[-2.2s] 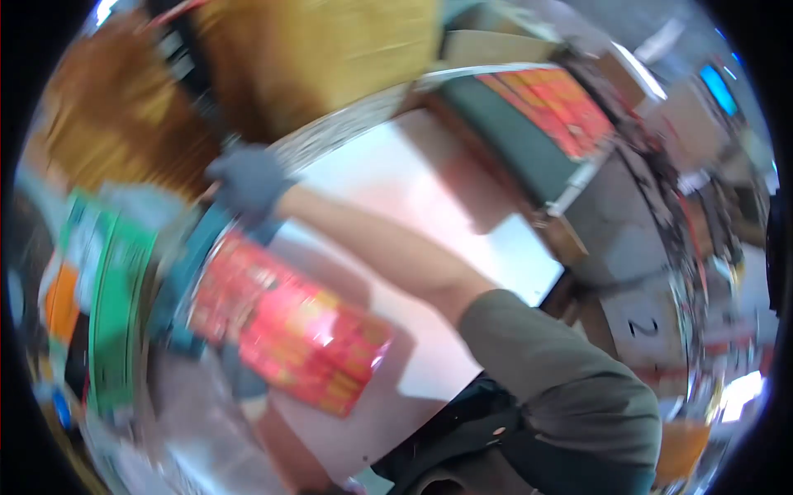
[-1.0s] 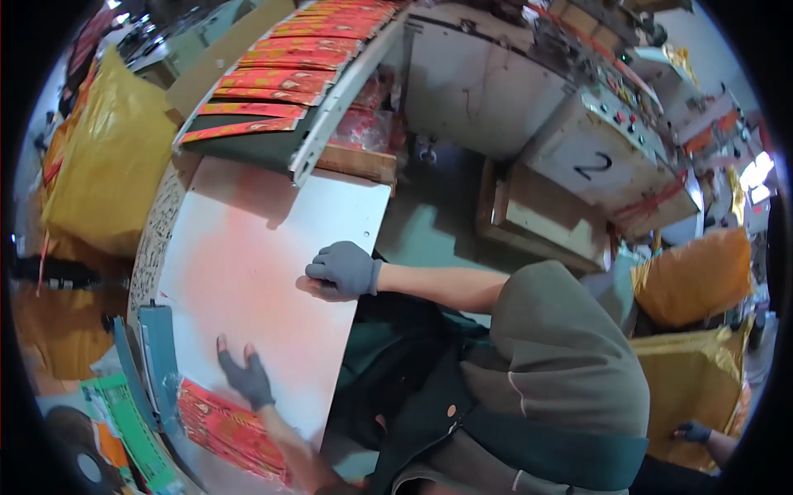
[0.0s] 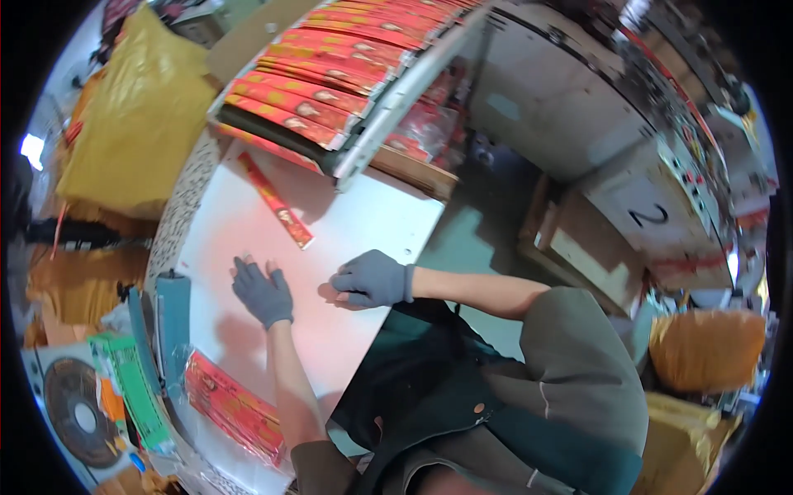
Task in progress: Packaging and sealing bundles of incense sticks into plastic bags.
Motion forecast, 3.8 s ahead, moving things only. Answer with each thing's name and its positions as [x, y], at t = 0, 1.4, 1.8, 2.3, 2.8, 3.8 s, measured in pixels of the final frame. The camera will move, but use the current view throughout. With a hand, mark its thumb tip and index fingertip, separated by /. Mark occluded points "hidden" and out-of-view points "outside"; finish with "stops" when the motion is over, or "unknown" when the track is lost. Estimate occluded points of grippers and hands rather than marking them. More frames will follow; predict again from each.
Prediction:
bundle of red incense packets: [335, 62] [282, 126] [257, 230] [263, 272] [301, 388] [339, 429]
left hand: [267, 264]/[243, 256] [246, 221]/[224, 224] [238, 232]/[210, 243] [246, 262]/[249, 255] [343, 388]/[317, 362] [298, 408]/[280, 385]
right hand: [338, 301]/[344, 290] [329, 47]/[334, 36] [235, 195]/[235, 153] [251, 256]/[256, 208] [346, 400]/[304, 335] [290, 389]/[288, 389]

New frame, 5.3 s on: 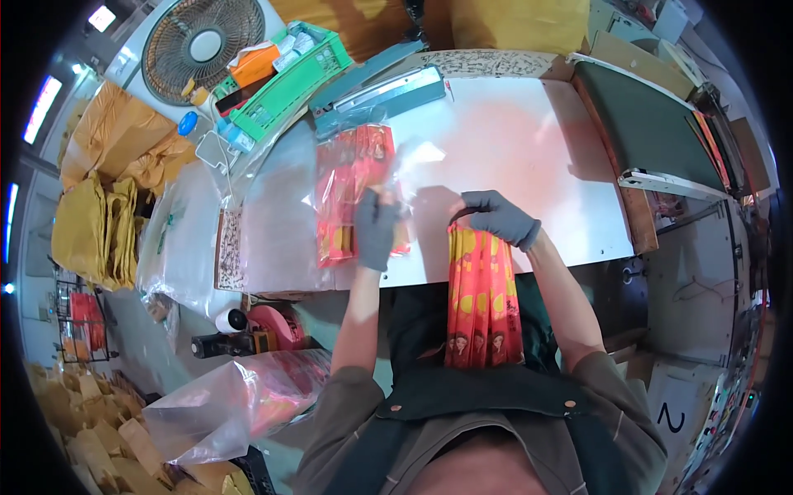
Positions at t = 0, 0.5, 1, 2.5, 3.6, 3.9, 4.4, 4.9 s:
bagged bundle of red packets: [347, 196] [347, 196] [347, 196] [347, 196] [347, 196] [347, 196] [376, 226] [407, 259]
bundle of red incense packets: [481, 297] [493, 302] [476, 293] [426, 190] [422, 149] [422, 156] [378, 195] [405, 236]
small clear plastic bag: [390, 179] [411, 204] [480, 214] [421, 175] [420, 145] [420, 152] [376, 185] [399, 224]
teal heat sealer: [375, 95] [375, 95] [375, 95] [388, 82] [377, 97] [375, 101] [384, 95] [384, 95]
left hand: [392, 197]/[395, 198] [372, 197]/[374, 204] [453, 294]/[446, 286] [402, 148]/[397, 146] [385, 114]/[383, 112] [380, 124]/[381, 120] [346, 144]/[335, 143] [364, 210]/[363, 208]
right hand: [462, 223]/[454, 222] [473, 227]/[465, 224] [486, 277]/[480, 255] [397, 51]/[418, 25] [410, 46]/[420, 51] [411, 50]/[418, 60] [412, 143]/[432, 109] [430, 230]/[413, 215]

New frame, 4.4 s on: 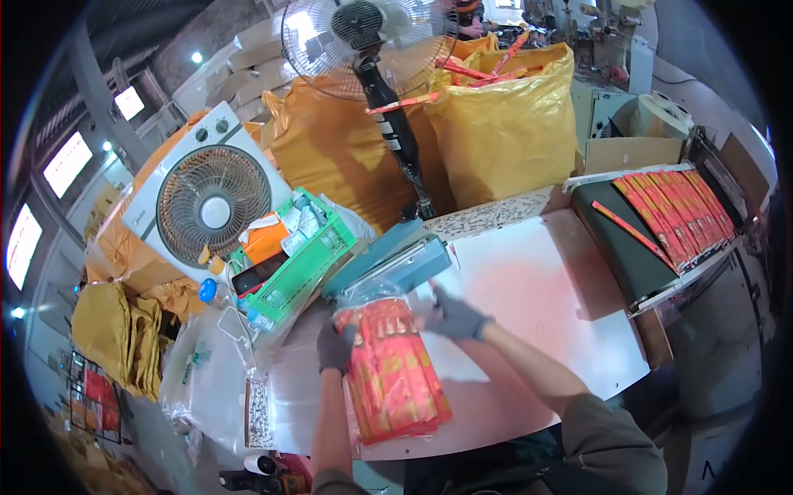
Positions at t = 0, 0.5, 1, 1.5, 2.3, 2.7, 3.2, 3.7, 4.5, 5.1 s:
bagged bundle of red packets: [393, 394] [422, 427] [329, 467] outside hidden hidden hidden hidden hidden hidden
bundle of red incense packets: [390, 369] [418, 412] [314, 471] outside hidden hidden hidden hidden hidden hidden
small clear plastic bag: [388, 359] [411, 402] [303, 461] outside hidden hidden hidden hidden hidden hidden
bundle of red incense packets: [672, 217] [672, 217] [672, 217] [672, 217] [672, 217] [626, 250] [610, 248] [562, 277] [540, 427] [586, 384]
left hand: [355, 324]/[345, 319] [377, 394]/[377, 385] outside outside outside/[277, 485] [465, 384]/[453, 354] [521, 328]/[519, 318] [493, 286]/[474, 265] [497, 418]/[496, 397] [518, 417]/[487, 345]
right hand: [416, 326]/[433, 280] [440, 409]/[424, 390] [323, 439]/[302, 440] outside [312, 393]/[306, 374] [655, 213]/[666, 205] [676, 210]/[689, 212] [539, 266]/[549, 247] [531, 428]/[523, 380] [528, 414]/[569, 292]

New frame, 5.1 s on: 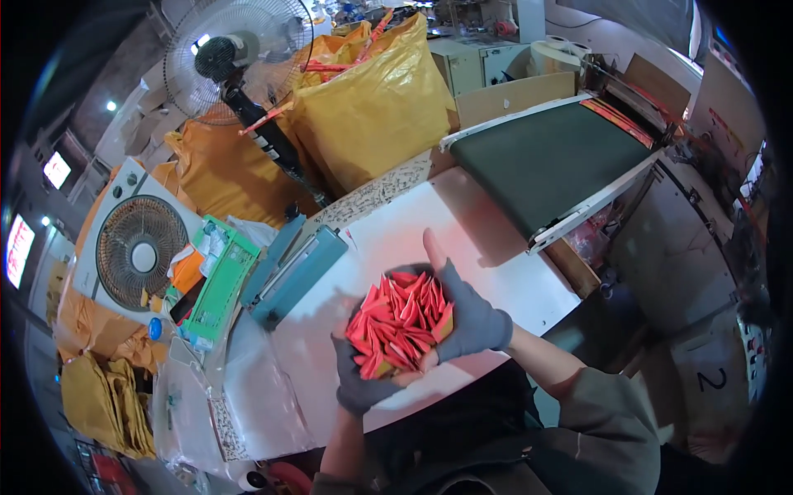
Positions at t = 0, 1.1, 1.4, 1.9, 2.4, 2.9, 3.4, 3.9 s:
bundle of red incense packets: [399, 324] [383, 436] [386, 438] [391, 437] [395, 438] [399, 433] [411, 423] [418, 414]
small clear plastic bag: hidden [262, 391] [262, 391] [262, 391] [260, 390] [314, 362] [322, 344] [409, 374]
left hand: [424, 374]/[366, 310] [259, 432]/[253, 433] [255, 412]/[249, 413] [254, 408]/[247, 408] [235, 399]/[243, 402] [353, 383]/[355, 382] [360, 350]/[355, 351] [422, 437]/[402, 444]
right hand: [415, 368]/[423, 242] [371, 384]/[369, 383] [372, 383]/[371, 382] [379, 379]/[376, 378] [382, 377]/[374, 374] [369, 381]/[368, 375] [383, 375]/[367, 352] [445, 416]/[436, 384]

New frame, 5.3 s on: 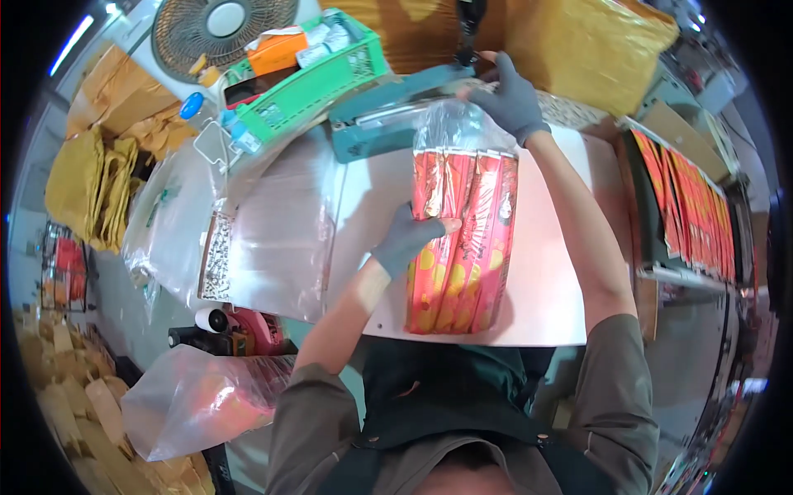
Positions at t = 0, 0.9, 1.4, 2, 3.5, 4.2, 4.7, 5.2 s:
bundle of red incense packets: [460, 241] [395, 200] [382, 224] [362, 212] stops
small clear plastic bag: [461, 223] [396, 191] [387, 217] [364, 206] stops
bundle of red incense packets: [688, 208] [688, 208] [688, 208] [618, 200] [562, 191] [555, 191] stops
left hand: [453, 226]/[450, 202] [373, 169]/[387, 162] [410, 200]/[414, 166] [544, 212]/[544, 181] [521, 190]/[514, 163] [525, 195]/[512, 171] stops
right hand: [452, 88]/[471, 69] [427, 82]/[434, 77] [614, 144]/[626, 134] [709, 229]/[728, 241] [678, 163]/[678, 163] [703, 179]/[702, 182] [700, 185]/[701, 190] [697, 175]/[698, 178]

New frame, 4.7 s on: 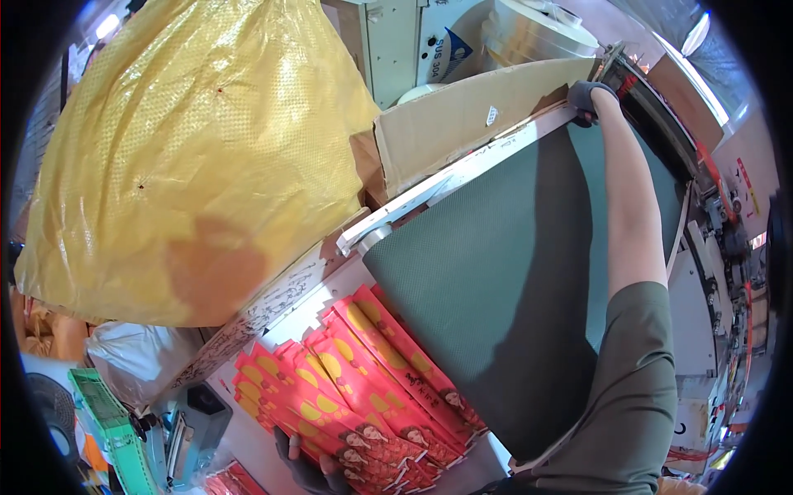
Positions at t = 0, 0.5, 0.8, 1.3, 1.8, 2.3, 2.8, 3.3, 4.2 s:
bundle of red incense packets: [353, 396] [353, 396] [353, 396] [353, 396] [353, 396] [353, 396] [353, 396] [353, 396] [349, 421]
left hand: [320, 460]/[290, 436] [320, 458]/[290, 435] [321, 458]/[291, 437] [328, 449]/[303, 437] [320, 450]/[298, 436] [312, 460]/[294, 437] [314, 454]/[294, 434] [326, 453]/[301, 444] [255, 410]/[273, 382]
right hand: [569, 102]/[574, 108] [558, 96]/[561, 100] [580, 61]/[575, 66] unknown

